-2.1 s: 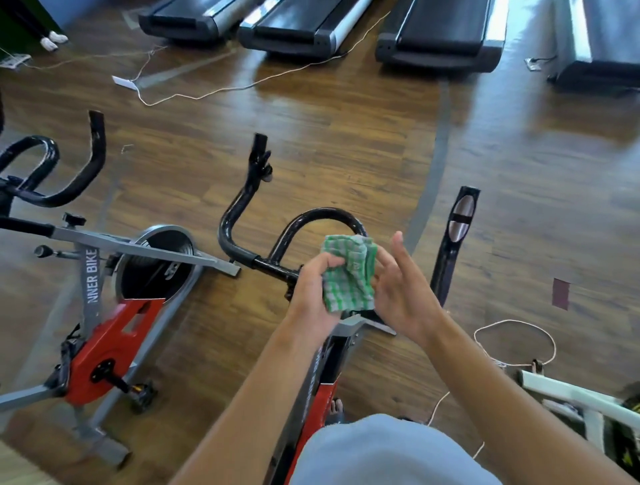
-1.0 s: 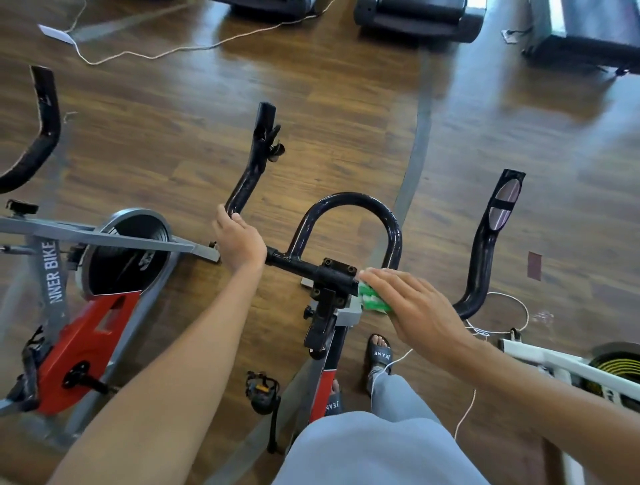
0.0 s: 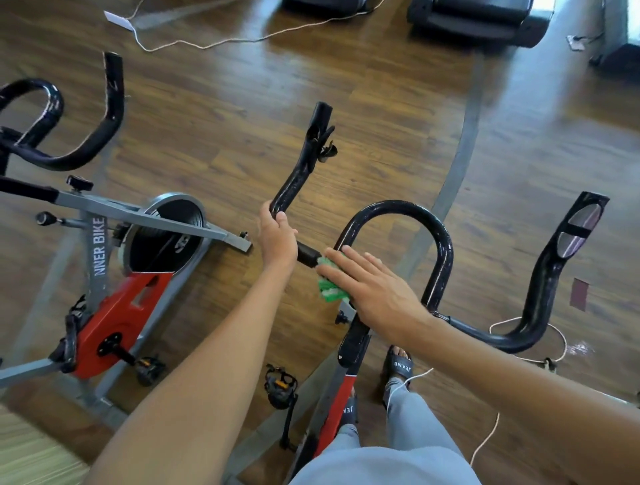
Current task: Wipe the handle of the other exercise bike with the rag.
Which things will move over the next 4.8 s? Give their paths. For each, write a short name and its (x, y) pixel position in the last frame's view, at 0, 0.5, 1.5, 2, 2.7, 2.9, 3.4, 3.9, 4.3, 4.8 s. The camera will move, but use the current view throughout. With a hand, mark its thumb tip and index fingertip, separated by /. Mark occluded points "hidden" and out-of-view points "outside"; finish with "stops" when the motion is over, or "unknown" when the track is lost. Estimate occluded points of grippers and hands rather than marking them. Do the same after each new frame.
green checkered rag: (331, 284) (356, 263) (430, 259) (350, 228) (388, 195) (449, 248) (443, 248) (340, 253) (363, 226) (437, 265)
right hand: (354, 293)/(321, 259) (366, 273)/(345, 239) (409, 270)/(455, 243) (326, 255)/(321, 236) (379, 192)/(391, 188) (448, 230)/(440, 245) (449, 218)/(430, 235) (321, 243)/(337, 254) (338, 232)/(354, 245) (434, 247)/(420, 245)

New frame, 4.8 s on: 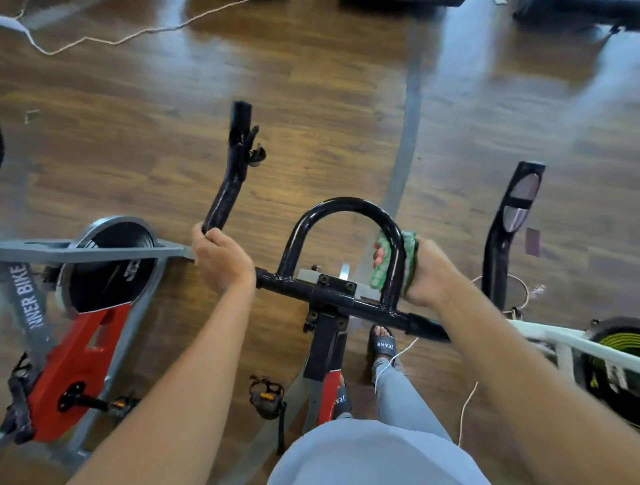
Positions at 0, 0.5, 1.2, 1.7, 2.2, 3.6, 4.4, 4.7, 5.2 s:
green checkered rag: (394, 260) (403, 267) (289, 237) (397, 217) (599, 206) (498, 226) (493, 261) (479, 263) (474, 319)
left hand: (203, 236)/(204, 226) (205, 235)/(207, 226) (206, 236)/(205, 225) (203, 236)/(201, 225) (446, 160)/(456, 146) (535, 166)/(527, 160) (546, 170)/(544, 168) (536, 171)/(534, 169) (529, 167)/(527, 170)
right hand: (389, 241)/(373, 243) (410, 224)/(381, 250) (264, 265)/(273, 250) (383, 211)/(389, 216) (625, 173)/(608, 175) (503, 187)/(498, 213) (509, 229)/(476, 237) (496, 238)/(472, 241) (506, 304)/(469, 297)

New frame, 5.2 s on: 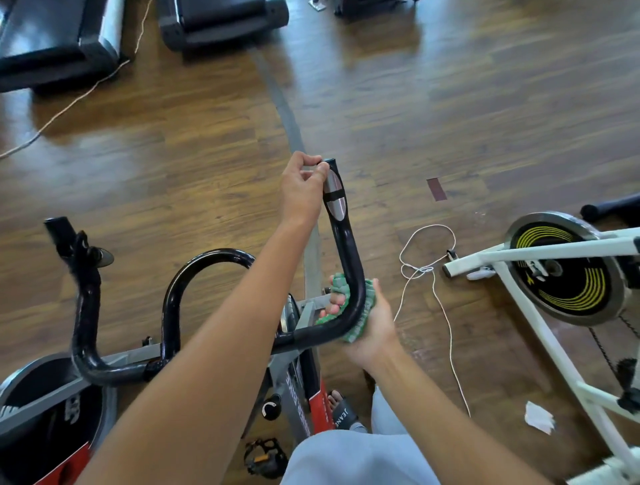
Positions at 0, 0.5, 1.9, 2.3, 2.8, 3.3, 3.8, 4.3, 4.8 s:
green checkered rag: (351, 305) (328, 330) (213, 337) (264, 157) (351, 19) (225, 79) (160, 188) (142, 233) (137, 235)
left hand: (322, 165)/(322, 168) (322, 166)/(322, 167) (169, 302)/(196, 292) (259, 132)/(268, 134) outside (209, 56)/(214, 59) (136, 180)/(135, 185) (104, 252)/(115, 246) (119, 256)/(122, 254)
right hand: (372, 278)/(336, 289) (341, 317)/(319, 311) (193, 341)/(183, 322) (258, 159)/(255, 137) (350, 16)/(353, 1) (233, 55)/(230, 55) (129, 142)/(122, 167) outside (109, 242)/(87, 277)

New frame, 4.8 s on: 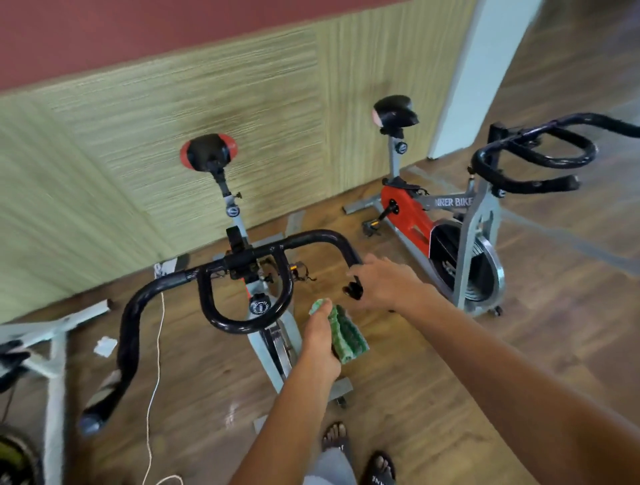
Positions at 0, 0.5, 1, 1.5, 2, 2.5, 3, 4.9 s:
green checkered rag: (343, 332) (356, 323) (351, 278) (348, 273) (347, 274) (328, 242) (319, 242) (288, 233)
left hand: (334, 299)/(347, 311) (348, 286)/(354, 305) (355, 272)/(374, 287) (353, 266)/(369, 273) (354, 267)/(367, 276) (333, 231)/(330, 247) (324, 232)/(327, 247) (261, 252)/(265, 238)
right hand: (343, 306)/(352, 278) (393, 296)/(394, 301) (388, 250)/(383, 252) (371, 260)/(369, 276) (364, 262)/(367, 278) (387, 259)/(380, 275) (345, 226)/(337, 231) (278, 240)/(267, 218)

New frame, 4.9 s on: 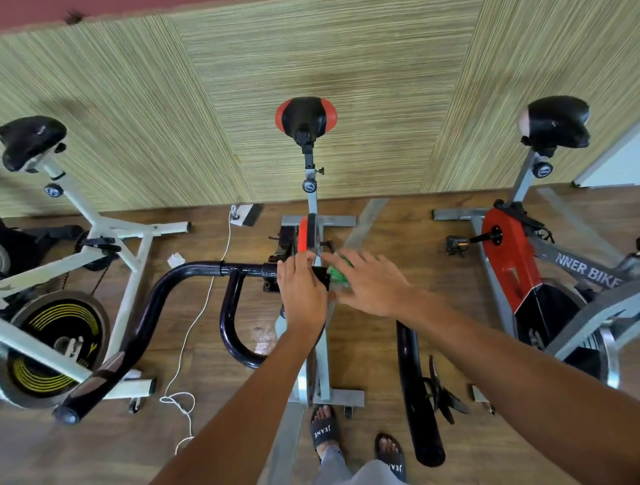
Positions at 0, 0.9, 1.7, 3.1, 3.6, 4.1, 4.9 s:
green checkered rag: (338, 273) (405, 294) (384, 314) (399, 358) (406, 362) (379, 271) (417, 411)
left hand: (304, 276)/(315, 260) (315, 278)/(320, 266) (315, 276)/(318, 267) (410, 436)/(409, 413) (351, 352)/(351, 340) (332, 297)/(312, 305) (329, 298)/(310, 305)
right hand: (321, 282)/(322, 243) (394, 297)/(413, 288) (391, 336)/(409, 297) (393, 358)/(416, 339) (405, 374)/(417, 371) (365, 269)/(376, 261) (413, 359)/(389, 389)

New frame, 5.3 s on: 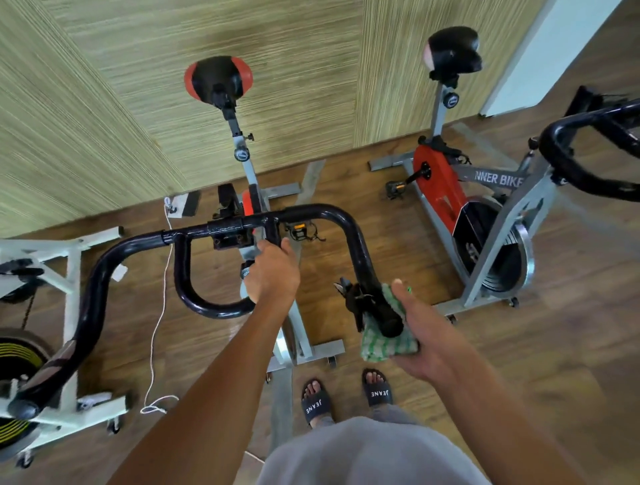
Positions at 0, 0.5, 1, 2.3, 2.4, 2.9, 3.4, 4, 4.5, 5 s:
green checkered rag: (386, 331) (382, 323) (359, 257) (380, 250) (372, 223) (257, 243) (276, 231) (278, 246) (176, 241) (176, 253)
left hand: (283, 239)/(263, 249) (283, 239)/(259, 244) (284, 237)/(267, 253) (293, 246)/(275, 252) (283, 238)/(267, 245) (177, 222)/(157, 222) (174, 224)/(164, 233) (164, 217)/(167, 235) (135, 226)/(138, 253) (135, 227)/(137, 254)
right hand: (389, 284)/(364, 304) (389, 284)/(358, 295) (364, 227)/(340, 250) (348, 222)/(359, 233) (344, 214)/(369, 215) (238, 263)/(275, 238) (261, 233)/(290, 236) (261, 248)/(291, 246) (162, 252)/(200, 224) (171, 271)/(193, 236)

